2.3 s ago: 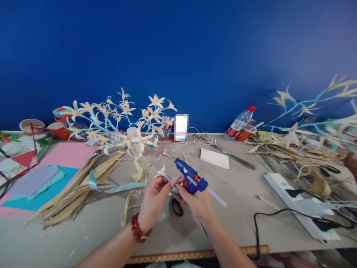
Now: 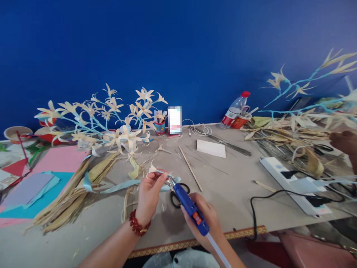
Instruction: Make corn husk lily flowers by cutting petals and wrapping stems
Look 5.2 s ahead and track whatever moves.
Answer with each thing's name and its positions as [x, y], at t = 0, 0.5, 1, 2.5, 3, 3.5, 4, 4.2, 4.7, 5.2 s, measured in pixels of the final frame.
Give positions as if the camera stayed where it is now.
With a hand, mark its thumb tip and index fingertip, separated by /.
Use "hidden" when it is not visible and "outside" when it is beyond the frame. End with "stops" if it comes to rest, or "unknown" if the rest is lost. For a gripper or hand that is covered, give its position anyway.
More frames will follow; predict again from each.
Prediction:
blue hot glue gun: [189, 206] [184, 204] hidden [185, 205] [185, 205] [186, 205] [210, 174] [215, 162] [212, 159] [212, 159]

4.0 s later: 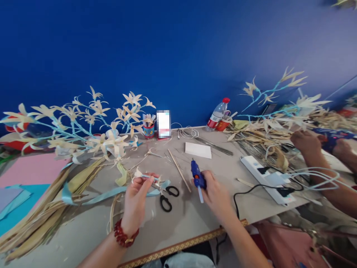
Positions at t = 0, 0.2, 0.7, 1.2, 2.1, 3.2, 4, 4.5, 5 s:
blue hot glue gun: [197, 175] [202, 164] [197, 160] stops
right hand: [200, 184]/[200, 177] [206, 171]/[207, 164] [186, 178]/[182, 174] [166, 184]/[160, 181] [162, 188]/[157, 190] [163, 188]/[158, 192] [164, 187]/[160, 189] [188, 162]/[189, 164] [194, 157]/[186, 157]

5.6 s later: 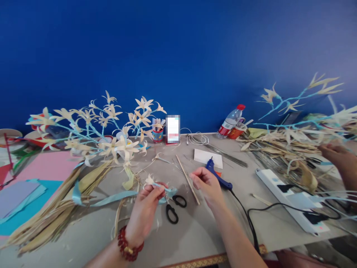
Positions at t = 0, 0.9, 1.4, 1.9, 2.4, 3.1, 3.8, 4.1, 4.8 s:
small corn husk lily with blue stem: [152, 182] [152, 184] [152, 185] [153, 185] [154, 186] [154, 189] [156, 188] [158, 192] [157, 187]
left hand: [163, 186]/[164, 189] [162, 186]/[161, 187] [162, 187]/[161, 187] [164, 188]/[163, 188] [164, 190]/[164, 191] [167, 192]/[166, 190] [169, 192]/[167, 191] [170, 194]/[170, 194] [167, 191]/[166, 190]
right hand: [190, 175]/[195, 179] [171, 197]/[167, 190] [168, 199]/[167, 193] [167, 196]/[169, 195] [169, 197]/[169, 196] [171, 192]/[173, 198] [171, 194]/[173, 196] [174, 192]/[176, 197] [177, 192]/[172, 191]

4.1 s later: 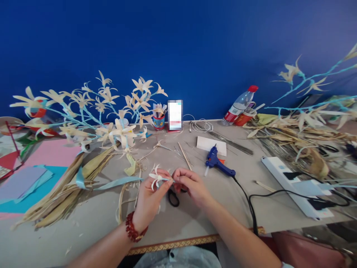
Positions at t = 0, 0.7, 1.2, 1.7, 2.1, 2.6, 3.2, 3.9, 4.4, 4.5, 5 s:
small corn husk lily with blue stem: [158, 178] [158, 173] [156, 171] stops
left hand: [171, 180]/[171, 180] [168, 177]/[167, 176] [167, 177]/[166, 176] [167, 178]/[166, 179] [165, 180]/[165, 182] [162, 178]/[162, 180] [163, 178]/[163, 179] stops
right hand: [175, 178]/[177, 183] [178, 178]/[173, 177] [184, 168]/[187, 168] [198, 159]/[203, 151] [203, 156]/[204, 148] [203, 156]/[205, 148] [200, 157]/[202, 162] [197, 160]/[195, 158] [195, 161]/[196, 162] [195, 161]/[196, 161] [182, 177]/[180, 169]

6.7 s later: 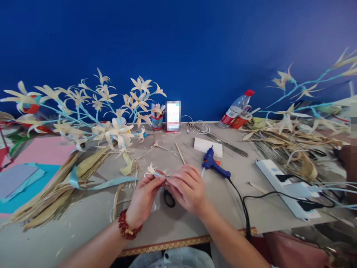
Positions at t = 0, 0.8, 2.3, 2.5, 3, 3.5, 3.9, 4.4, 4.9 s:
small corn husk lily with blue stem: [155, 172] [155, 175] [160, 169] [159, 170] [157, 169] [158, 167] [157, 165] [156, 165] [158, 168]
right hand: [172, 184]/[166, 182] [172, 183]/[172, 186] [171, 184]/[173, 187] [171, 183]/[172, 187] [171, 184]/[170, 185] [170, 183]/[172, 188] [176, 178]/[172, 182] [175, 181]/[178, 182] [172, 181]/[173, 187]

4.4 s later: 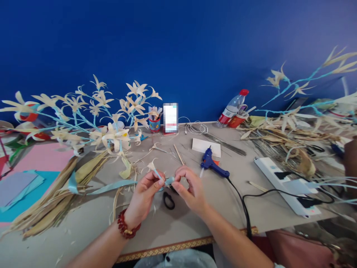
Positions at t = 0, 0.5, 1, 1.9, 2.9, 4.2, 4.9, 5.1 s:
small corn husk lily with blue stem: [153, 167] [155, 171] [151, 167] [148, 167] [139, 164] [138, 169] [138, 164] [141, 165]
black-handled scissors: [169, 196] [169, 196] [169, 196] [169, 196] [184, 202] [164, 199] [172, 188] [172, 197]
left hand: [164, 179]/[164, 179] [166, 182]/[166, 182] [162, 177]/[162, 177] [159, 176]/[158, 176] [150, 172]/[150, 171] [152, 175]/[151, 175] [151, 172]/[151, 170] [154, 173]/[153, 172]
right hand: [173, 183]/[175, 184] [169, 183]/[171, 189] [194, 163]/[193, 172] [188, 164]/[191, 168] [181, 205]/[190, 201] [162, 202]/[169, 204] [178, 195]/[180, 188] [173, 188]/[175, 183]

